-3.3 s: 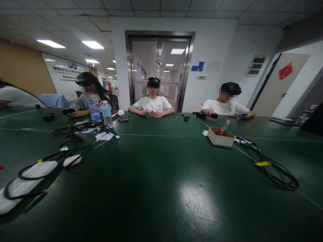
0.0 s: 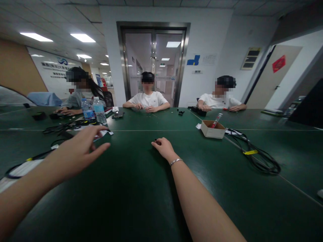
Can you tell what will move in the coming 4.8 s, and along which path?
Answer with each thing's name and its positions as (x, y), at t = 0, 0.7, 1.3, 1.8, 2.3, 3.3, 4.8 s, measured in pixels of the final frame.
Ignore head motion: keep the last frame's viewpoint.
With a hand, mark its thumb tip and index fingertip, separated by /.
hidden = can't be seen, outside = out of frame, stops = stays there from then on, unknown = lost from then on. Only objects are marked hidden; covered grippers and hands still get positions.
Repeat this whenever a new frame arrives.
right hand: (152, 143)/(154, 145) (156, 144)/(156, 144) (158, 139)/(157, 136) (158, 140)/(159, 136) stops

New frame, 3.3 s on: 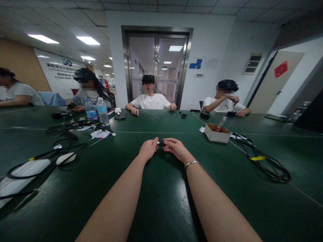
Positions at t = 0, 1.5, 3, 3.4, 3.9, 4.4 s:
left hand: (158, 137)/(157, 149) (159, 141)/(157, 138) stops

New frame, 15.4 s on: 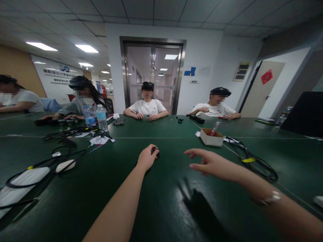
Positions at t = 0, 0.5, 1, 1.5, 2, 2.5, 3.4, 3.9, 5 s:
small black plastic gadget: (155, 152) (150, 147) (158, 146) (158, 146) (157, 146) (157, 148) (154, 144) (157, 147) (157, 147)
left hand: (158, 150)/(158, 149) (151, 141)/(149, 142) (156, 144)/(155, 144) (158, 146)/(156, 144) (156, 146)/(156, 145) (156, 144)/(156, 149) (153, 139)/(151, 150) (156, 143)/(155, 151) (155, 143)/(155, 149)
right hand: (193, 166)/(188, 154) (150, 143)/(149, 143) (160, 140)/(159, 141) (160, 140)/(160, 142) (159, 140)/(159, 143) (158, 140)/(158, 143) (155, 143)/(154, 143) (158, 141)/(157, 143) (157, 142)/(158, 143)

